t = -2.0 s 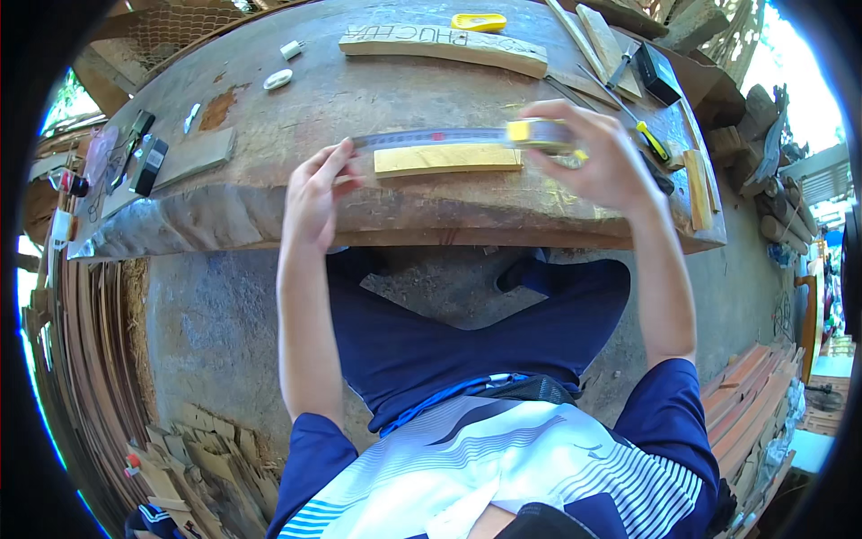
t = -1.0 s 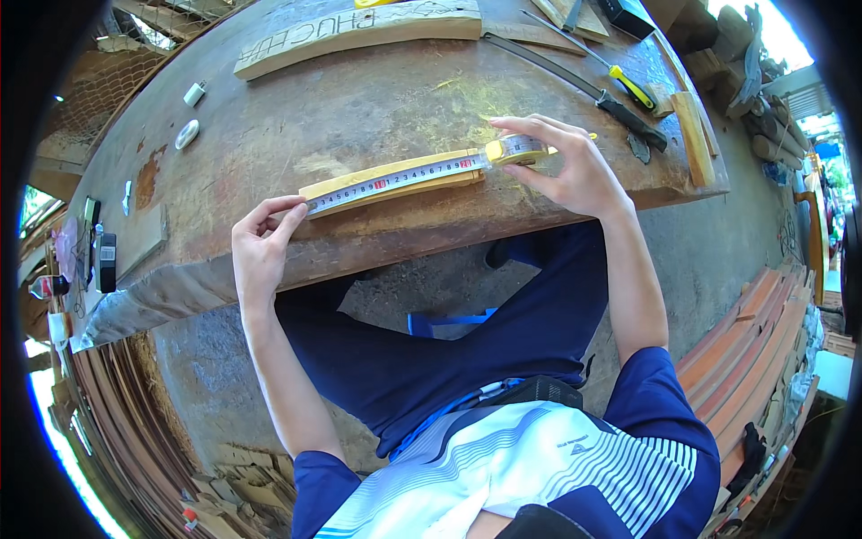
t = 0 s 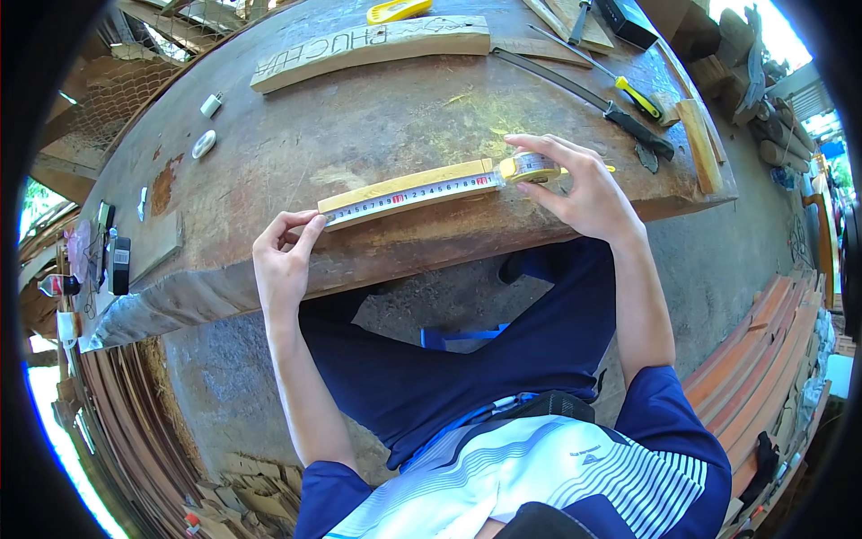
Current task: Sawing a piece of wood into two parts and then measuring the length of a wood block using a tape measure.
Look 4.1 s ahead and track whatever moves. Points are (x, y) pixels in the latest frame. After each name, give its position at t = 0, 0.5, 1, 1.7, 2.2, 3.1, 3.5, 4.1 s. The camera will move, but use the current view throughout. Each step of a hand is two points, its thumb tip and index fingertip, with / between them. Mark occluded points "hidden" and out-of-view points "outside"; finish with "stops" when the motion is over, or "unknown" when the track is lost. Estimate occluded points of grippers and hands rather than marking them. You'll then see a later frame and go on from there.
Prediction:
yellow tape measure: (529, 167) (526, 164) (554, 103) (324, 159) (330, 167) (306, 182) (315, 175) (360, 143)
left hand: (319, 218)/(316, 218) (318, 215)/(313, 207) (300, 236)/(298, 231) (329, 231)/(329, 234) (325, 219)/(319, 216) (318, 232)/(311, 233) (319, 227)/(312, 227) (272, 213)/(275, 207)
right hand: (522, 187)/(507, 135) (519, 187)/(507, 144) (540, 118)/(529, 83) (350, 157)/(291, 162) (328, 185)/(295, 144) (317, 205)/(280, 173) (324, 199)/(289, 171) (361, 177)/(373, 128)

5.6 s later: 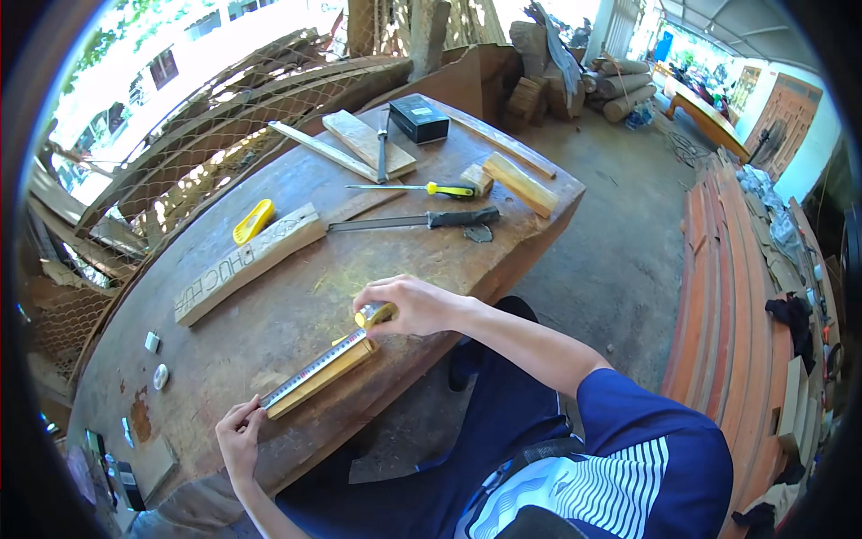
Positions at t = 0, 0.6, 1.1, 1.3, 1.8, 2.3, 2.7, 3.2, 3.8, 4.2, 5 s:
yellow tape measure: (374, 314) (383, 308) (385, 307) (369, 307) (371, 325) (348, 328) (337, 333) (386, 320) (410, 273) (382, 262) (365, 274)
plain yellowish wood block: (322, 377) (322, 377) (322, 377) (322, 377) (312, 375) (339, 371) stops
left hand: (260, 411)/(255, 396) (268, 401)/(263, 390) (270, 395)/(266, 386) (253, 398)/(252, 395) (254, 402)/(260, 400) (241, 397)/(247, 394) (257, 396)/(259, 391) (285, 399)/(284, 389) (270, 399)/(272, 396) (264, 431)/(252, 418) outside
right hand: (371, 336)/(359, 311) (375, 332)/(362, 308) (383, 327)/(368, 303) (368, 331)/(352, 300) (366, 353)/(363, 321) (354, 357)/(345, 317) (348, 361)/(337, 322) (393, 352)/(383, 310) (404, 298)/(392, 265) (373, 287)/(364, 257) (548, 391)/(562, 360)

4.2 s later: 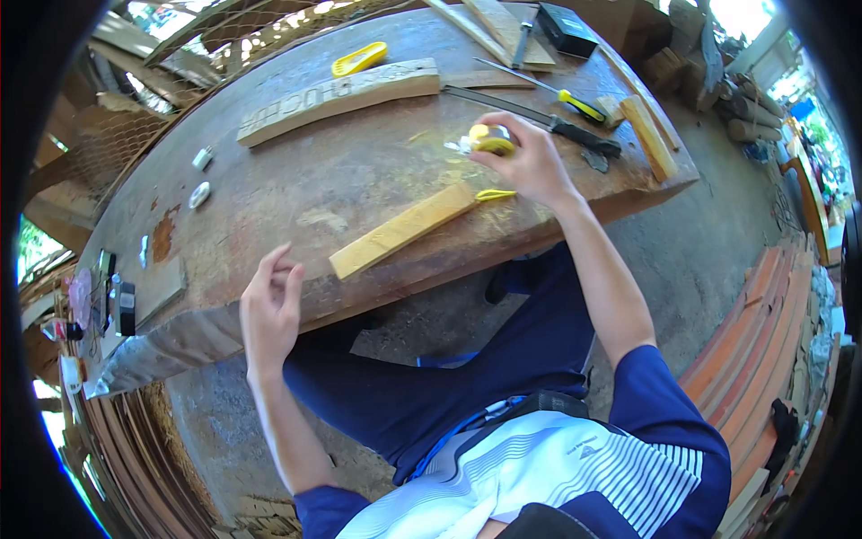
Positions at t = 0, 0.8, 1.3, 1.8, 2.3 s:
yellow tape measure: (492, 140) (469, 145) stops
left hand: (293, 273)/(285, 256) (376, 446)/(378, 446) (359, 415)/(352, 419) (365, 352)/(352, 357) (351, 342)/(339, 342)
right hand: (472, 161)/(475, 127) (581, 345)/(605, 322) (579, 344)/(603, 315) (602, 338)/(613, 297) (571, 356)/(579, 315)

